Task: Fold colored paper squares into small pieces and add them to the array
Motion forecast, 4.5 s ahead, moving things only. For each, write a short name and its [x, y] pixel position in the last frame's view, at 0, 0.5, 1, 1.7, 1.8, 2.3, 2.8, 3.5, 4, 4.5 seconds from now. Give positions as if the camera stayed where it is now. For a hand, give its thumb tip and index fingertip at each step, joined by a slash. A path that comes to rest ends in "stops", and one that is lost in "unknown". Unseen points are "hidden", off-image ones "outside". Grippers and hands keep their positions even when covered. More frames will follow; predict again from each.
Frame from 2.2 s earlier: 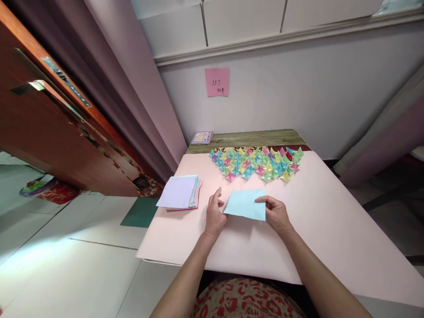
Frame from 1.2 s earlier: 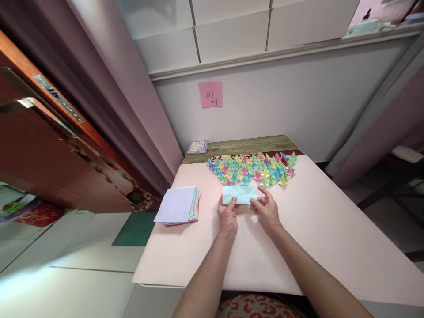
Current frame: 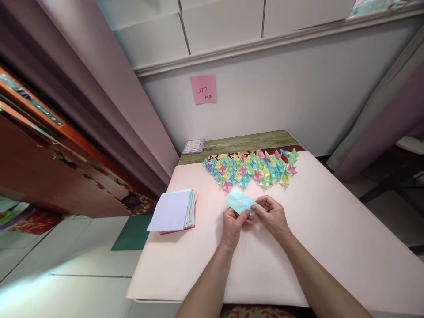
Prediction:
light blue origami paper: [240, 201] [246, 207] [248, 209] [258, 214] [259, 215] [247, 204] [252, 207] [247, 203] [252, 204] [239, 198]
left hand: [248, 210]/[247, 209] [241, 206]/[244, 204] [242, 206]/[234, 199] [253, 214]/[253, 215] [255, 215]/[254, 217] [243, 206]/[243, 207] [247, 209]/[248, 209] [242, 206]/[243, 201] [253, 217]/[252, 203] [243, 206]/[244, 207]
right hand: [253, 207]/[256, 202] [253, 210]/[253, 213] [252, 211]/[253, 214] [254, 209]/[252, 198] [255, 207]/[254, 204] [268, 202]/[260, 196] [265, 211]/[255, 204] [252, 217]/[247, 213] [256, 211]/[254, 212] [254, 207]/[259, 189]

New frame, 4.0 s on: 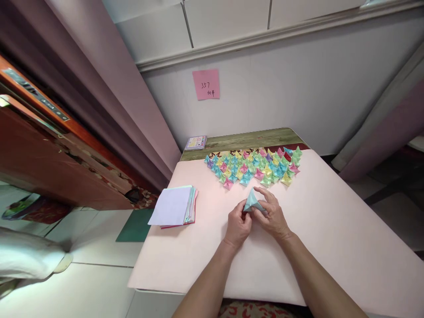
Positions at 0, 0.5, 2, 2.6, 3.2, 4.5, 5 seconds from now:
light blue origami paper: [252, 201] [239, 196] [245, 203] [243, 204] [245, 205] [242, 204] [251, 210]
left hand: [252, 215]/[252, 201] [242, 204]/[244, 205] [245, 207]/[247, 207] [242, 204]/[245, 207] [245, 208]/[248, 207] [248, 208]/[240, 200] [253, 211]/[251, 212]
right hand: [255, 209]/[253, 210] [253, 204]/[260, 187] [255, 207]/[252, 201] [254, 207]/[250, 200] [250, 210]/[249, 199] [250, 208]/[249, 208] [252, 206]/[252, 208]

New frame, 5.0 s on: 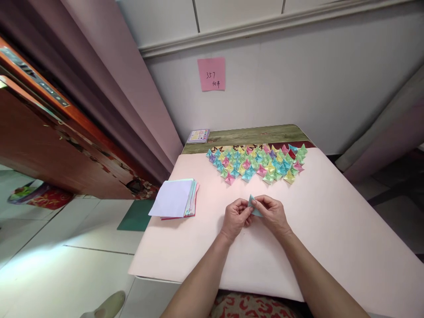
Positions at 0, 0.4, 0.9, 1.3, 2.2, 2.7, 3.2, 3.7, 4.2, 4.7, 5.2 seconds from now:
light blue origami paper: [252, 206] [257, 209] [249, 198] [255, 202] [245, 197] [246, 200] [251, 201] [251, 200] [251, 196] [251, 198] [249, 200]
left hand: [254, 207]/[252, 208] [256, 210]/[255, 213] [249, 204]/[250, 202] [253, 207]/[254, 207] [242, 201]/[244, 196] [241, 201]/[245, 196] [245, 201]/[248, 196] [249, 203]/[248, 197] [247, 201]/[248, 201] [249, 203]/[248, 199] [254, 204]/[253, 206]
right hand: [253, 202]/[253, 204] [255, 199]/[255, 200] [257, 202]/[254, 196] [254, 204]/[256, 199] [249, 209]/[245, 201] [248, 209]/[248, 199] [253, 206]/[248, 203] [252, 206]/[248, 201] [254, 202]/[253, 199] stops

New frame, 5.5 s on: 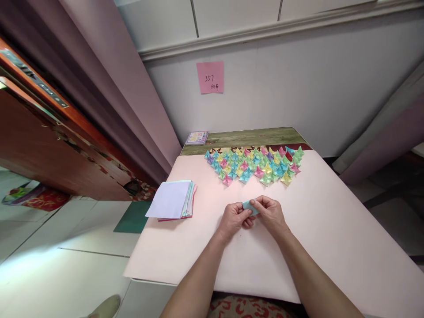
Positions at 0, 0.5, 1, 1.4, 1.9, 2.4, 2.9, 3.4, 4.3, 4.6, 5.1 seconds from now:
left hand: [254, 210]/[253, 213] [250, 204]/[249, 207] [249, 205]/[249, 209] [250, 206]/[249, 207] [244, 206]/[247, 206] [246, 206]/[247, 206] [243, 202]/[241, 206] [244, 204]/[241, 205] [246, 208]/[243, 209] [240, 204]/[244, 211] [246, 210]/[243, 210]
right hand: [251, 201]/[252, 206] [252, 202]/[250, 196] [251, 204]/[251, 196] [252, 205]/[249, 201] [247, 207]/[247, 200] [248, 205]/[246, 202] [248, 206]/[246, 205] [248, 204]/[247, 201] [248, 205]/[248, 206] [249, 205]/[249, 209] [250, 205]/[250, 209]

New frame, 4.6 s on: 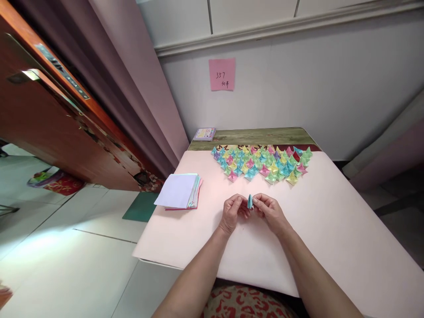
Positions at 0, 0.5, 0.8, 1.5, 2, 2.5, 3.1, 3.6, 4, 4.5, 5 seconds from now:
left hand: [244, 198]/[248, 205] [250, 204]/[247, 205] [247, 202]/[245, 203] [251, 201]/[249, 203] [252, 203]/[251, 207] [251, 203]/[250, 204] [249, 200]/[250, 204] [250, 203]/[249, 201] [248, 200]/[248, 201] [249, 201]/[248, 203] [243, 196]/[244, 195]
right hand: [253, 200]/[253, 204] [254, 200]/[254, 204] [254, 200]/[255, 204] [251, 200]/[251, 198] [252, 201]/[251, 201] [249, 202]/[249, 196] [251, 201]/[250, 200] [252, 202]/[252, 206] [251, 201]/[250, 201] [251, 200]/[251, 205] [255, 195]/[255, 198]

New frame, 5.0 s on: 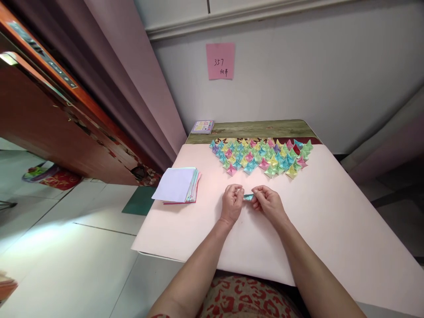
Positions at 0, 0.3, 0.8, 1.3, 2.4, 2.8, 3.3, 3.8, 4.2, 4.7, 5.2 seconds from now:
light blue origami paper: [248, 197] [249, 197] [250, 197] [250, 196] [248, 195] [247, 196] [262, 171] [257, 169] [249, 169] stops
left hand: [242, 190]/[242, 189] [237, 191]/[237, 189] [246, 194]/[250, 193] [247, 194]/[248, 195] [237, 193]/[239, 193] [234, 190]/[236, 190] [234, 190]/[237, 191] [235, 190]/[238, 191] [238, 195]/[239, 190] [188, 193]/[181, 188] [178, 189]/[180, 191]
right hand: [254, 189]/[253, 192] [260, 187]/[260, 188] [254, 192]/[254, 195] [254, 194]/[255, 196] [260, 193]/[257, 190] [258, 199]/[253, 196] [264, 177]/[263, 177] [260, 174]/[260, 171] [256, 193]/[258, 199] stops

